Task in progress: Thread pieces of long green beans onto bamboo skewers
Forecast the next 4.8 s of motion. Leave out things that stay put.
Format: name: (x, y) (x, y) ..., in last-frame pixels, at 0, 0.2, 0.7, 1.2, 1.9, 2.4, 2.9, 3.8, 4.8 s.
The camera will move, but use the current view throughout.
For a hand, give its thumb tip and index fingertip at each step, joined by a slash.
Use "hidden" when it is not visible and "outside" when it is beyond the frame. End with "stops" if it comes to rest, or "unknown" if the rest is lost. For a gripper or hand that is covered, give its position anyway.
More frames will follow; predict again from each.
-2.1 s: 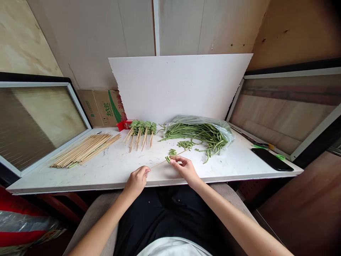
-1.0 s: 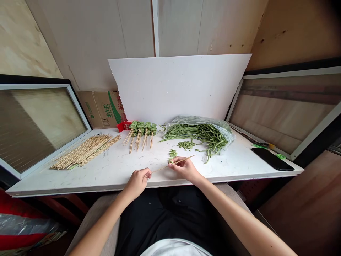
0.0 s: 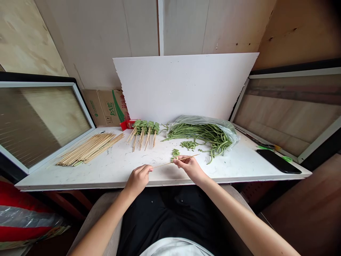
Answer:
bamboo skewer with green bean pieces: (174, 162) (170, 157) (163, 155) (163, 154) (164, 156) (166, 159) stops
short green bean piece: (175, 160) (173, 157) (166, 154) (165, 154) (166, 156) (168, 158) stops
short green bean piece: hidden hidden hidden (178, 161) (188, 150) stops
left hand: (144, 171)/(152, 172) (143, 168)/(149, 169) (141, 166)/(147, 164) (142, 165)/(147, 164) (142, 165)/(147, 165) (143, 167)/(149, 166) stops
right hand: (174, 160)/(175, 163) (175, 160)/(174, 157) (178, 161)/(176, 162) (180, 161)/(178, 161) (189, 150)/(188, 151) stops

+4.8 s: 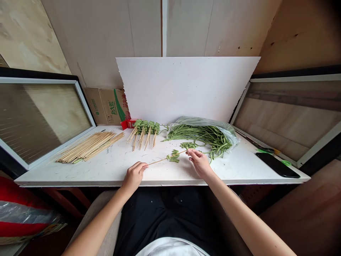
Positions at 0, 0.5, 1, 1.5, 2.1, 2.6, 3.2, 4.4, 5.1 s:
short green bean piece: (169, 158) (169, 158) (169, 157) (168, 154) (166, 150) (169, 152) (168, 151) hidden hidden
short green bean piece: (187, 151) (186, 151) (185, 152) (178, 156) (168, 149) (170, 152) (169, 151) hidden hidden
short green bean piece: hidden hidden hidden hidden (173, 159) (185, 156) (183, 155) (190, 148) (190, 149)
left hand: (144, 166)/(148, 167) (140, 169)/(149, 168) (140, 169)/(148, 168) (147, 168)/(153, 169) (146, 162)/(148, 164) (148, 162)/(150, 163) stops
right hand: (188, 150)/(186, 151) (187, 152)/(185, 152) (186, 152)/(184, 152) (178, 155)/(177, 158) (176, 160)/(175, 158) (187, 156)/(183, 157) (182, 154)/(182, 155) (192, 148)/(189, 150) (191, 148)/(189, 149)

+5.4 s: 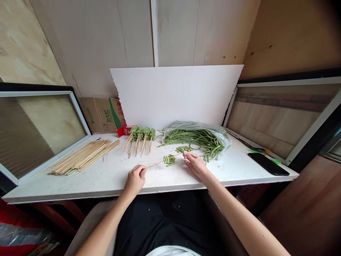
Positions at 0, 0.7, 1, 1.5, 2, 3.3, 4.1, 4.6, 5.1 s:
short green bean piece: (184, 153) (180, 156) (173, 159) (167, 153) (168, 156) hidden hidden hidden hidden
short green bean piece: hidden hidden hidden hidden (169, 164) (185, 150) stops
right hand: (185, 153)/(183, 152) (179, 158)/(180, 159) (172, 160)/(175, 164) (173, 159)/(172, 159) (172, 164)/(170, 166) (186, 150)/(185, 153) stops

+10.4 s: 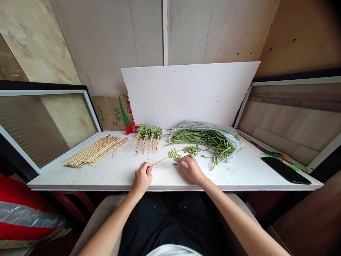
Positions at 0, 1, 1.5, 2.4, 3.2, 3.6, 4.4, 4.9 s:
short green bean piece: (178, 162) (193, 151) (193, 152) (191, 152) (190, 152) (189, 154) (181, 158) (177, 153)
right hand: (178, 163)/(176, 162) (194, 151)/(192, 154) (194, 151)/(192, 155) (193, 153)/(190, 154) (192, 152)/(189, 153) (190, 153)/(188, 155) (182, 158)/(184, 164) (184, 156)/(181, 155)

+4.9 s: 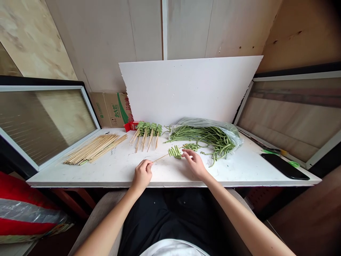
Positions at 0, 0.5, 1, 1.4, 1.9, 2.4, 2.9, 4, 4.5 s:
short green bean piece: hidden (179, 157) (188, 150) (192, 146) stops
right hand: (184, 152)/(181, 152) (181, 159)/(179, 159) (187, 151)/(186, 152) (194, 147)/(191, 147) stops

